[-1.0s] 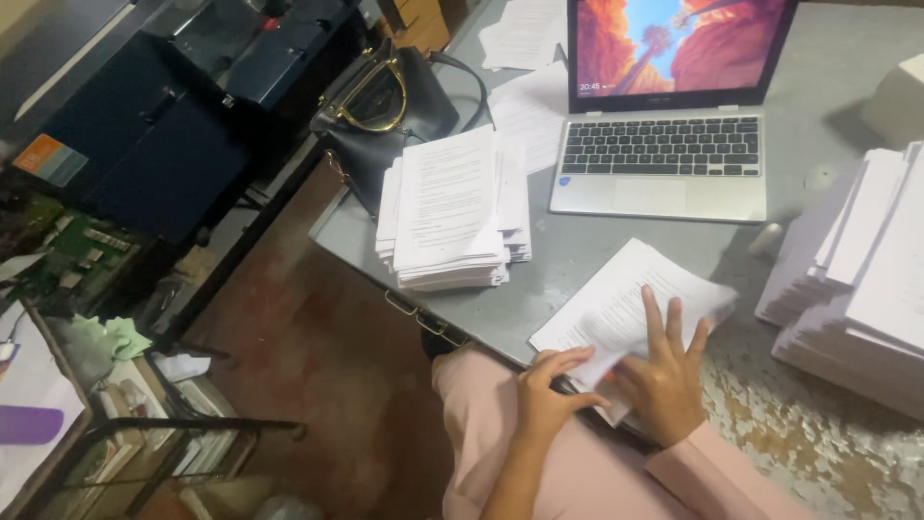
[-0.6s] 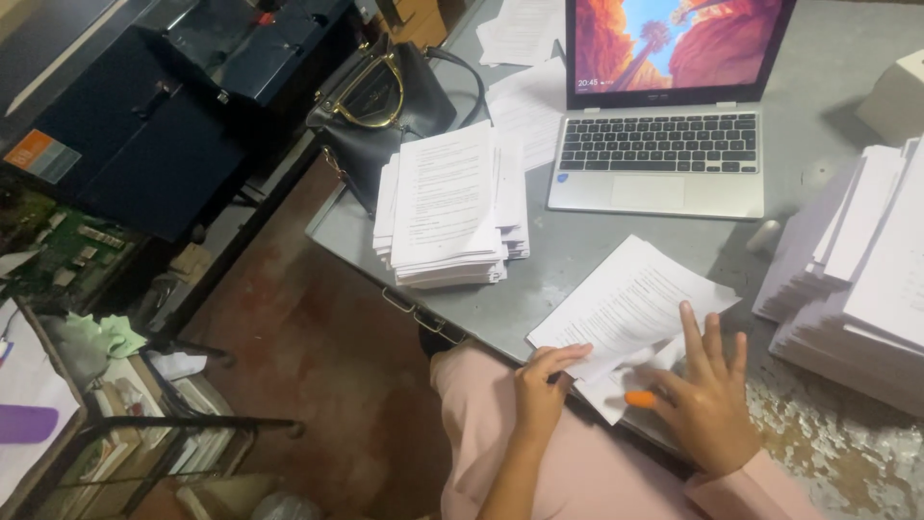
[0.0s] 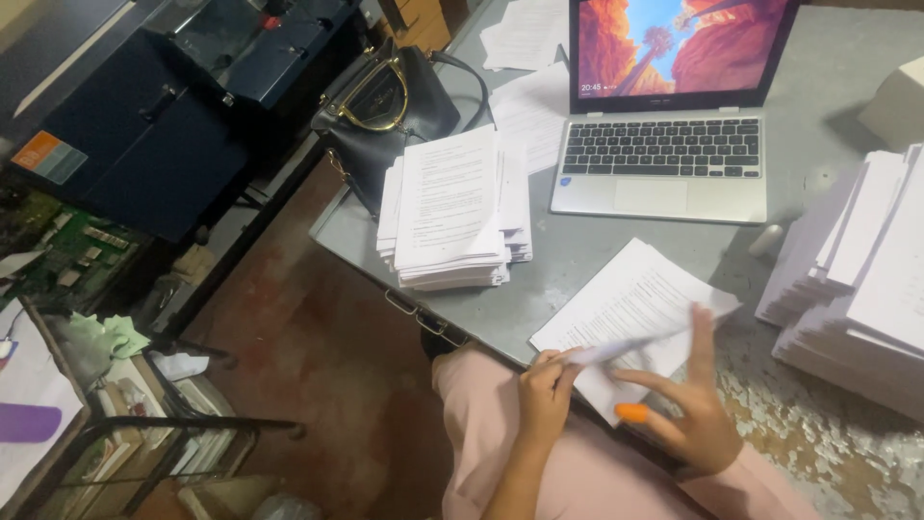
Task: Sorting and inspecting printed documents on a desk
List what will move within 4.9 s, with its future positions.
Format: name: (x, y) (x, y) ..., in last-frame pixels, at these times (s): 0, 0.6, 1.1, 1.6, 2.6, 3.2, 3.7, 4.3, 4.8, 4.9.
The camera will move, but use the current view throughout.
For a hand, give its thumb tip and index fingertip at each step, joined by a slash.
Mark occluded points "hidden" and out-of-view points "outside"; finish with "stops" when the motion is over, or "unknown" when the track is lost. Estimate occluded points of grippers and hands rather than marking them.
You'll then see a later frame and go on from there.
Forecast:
bundle of printed sheets: (635, 313) (631, 313) (635, 320) (635, 319) (643, 328) (669, 500) (814, 473) (832, 490) (836, 512) (813, 474)
left hand: (578, 363)/(579, 364) (565, 370)/(582, 359) (576, 369)/(582, 358) (585, 367)/(571, 376) (577, 371)/(587, 357) (609, 465)/(553, 357) (709, 440)/(707, 420) (735, 474)/(726, 443) (689, 451)/(713, 443) (693, 452)/(707, 435)
right hand: (621, 413)/(614, 376) (612, 402)/(615, 384) (608, 413)/(608, 392) (617, 401)/(615, 388) (661, 394)/(658, 372) (727, 497)/(709, 510) (894, 462)/(889, 440) (868, 506)/(866, 463) (889, 481)/(881, 464) (880, 463)/(880, 455)

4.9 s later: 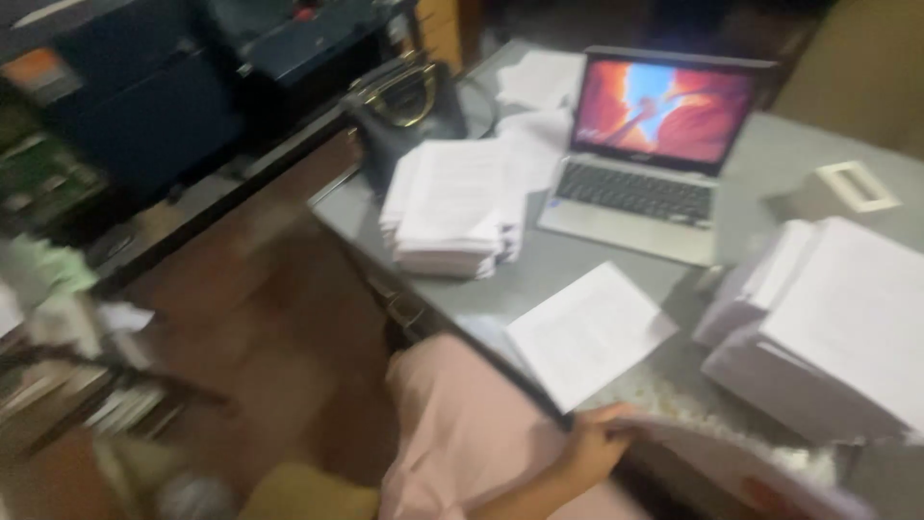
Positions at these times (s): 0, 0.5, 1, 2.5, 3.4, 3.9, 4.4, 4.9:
bundle of printed sheets: (722, 469) (540, 302) (421, 181) (438, 162) stops
bundle of printed sheets: (591, 335) (591, 335) (591, 335) (591, 335) (587, 336) (573, 338) (547, 384) (612, 370)
left hand: (630, 443)/(643, 429) (471, 358)/(468, 341) (429, 349)/(446, 345) (521, 356)/(532, 353) (493, 327)/(492, 302) (499, 361)/(502, 369) (484, 381)/(484, 366) (538, 367)/(518, 339)
right hand: (772, 481)/(773, 476) (622, 307)/(651, 334) (478, 180)/(502, 189) (595, 358)/(588, 348) (643, 324)/(654, 302) (615, 300)/(627, 280) (612, 365)/(633, 332) (656, 387)/(658, 376)

